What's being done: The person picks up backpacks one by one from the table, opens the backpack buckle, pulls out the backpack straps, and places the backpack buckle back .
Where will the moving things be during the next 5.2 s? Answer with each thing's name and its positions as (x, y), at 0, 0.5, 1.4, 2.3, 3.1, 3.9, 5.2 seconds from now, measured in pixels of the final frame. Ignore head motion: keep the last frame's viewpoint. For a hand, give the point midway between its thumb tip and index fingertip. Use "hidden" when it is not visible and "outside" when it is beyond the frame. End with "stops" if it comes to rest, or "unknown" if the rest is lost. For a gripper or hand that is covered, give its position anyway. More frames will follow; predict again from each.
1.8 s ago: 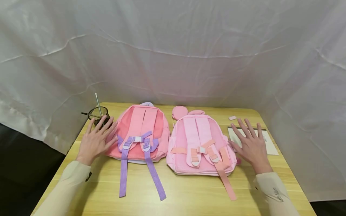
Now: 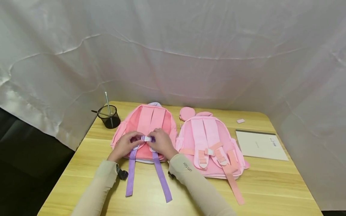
left hand: (145, 139) (146, 139) (146, 139) (145, 138) (144, 136) (142, 135) (140, 134)

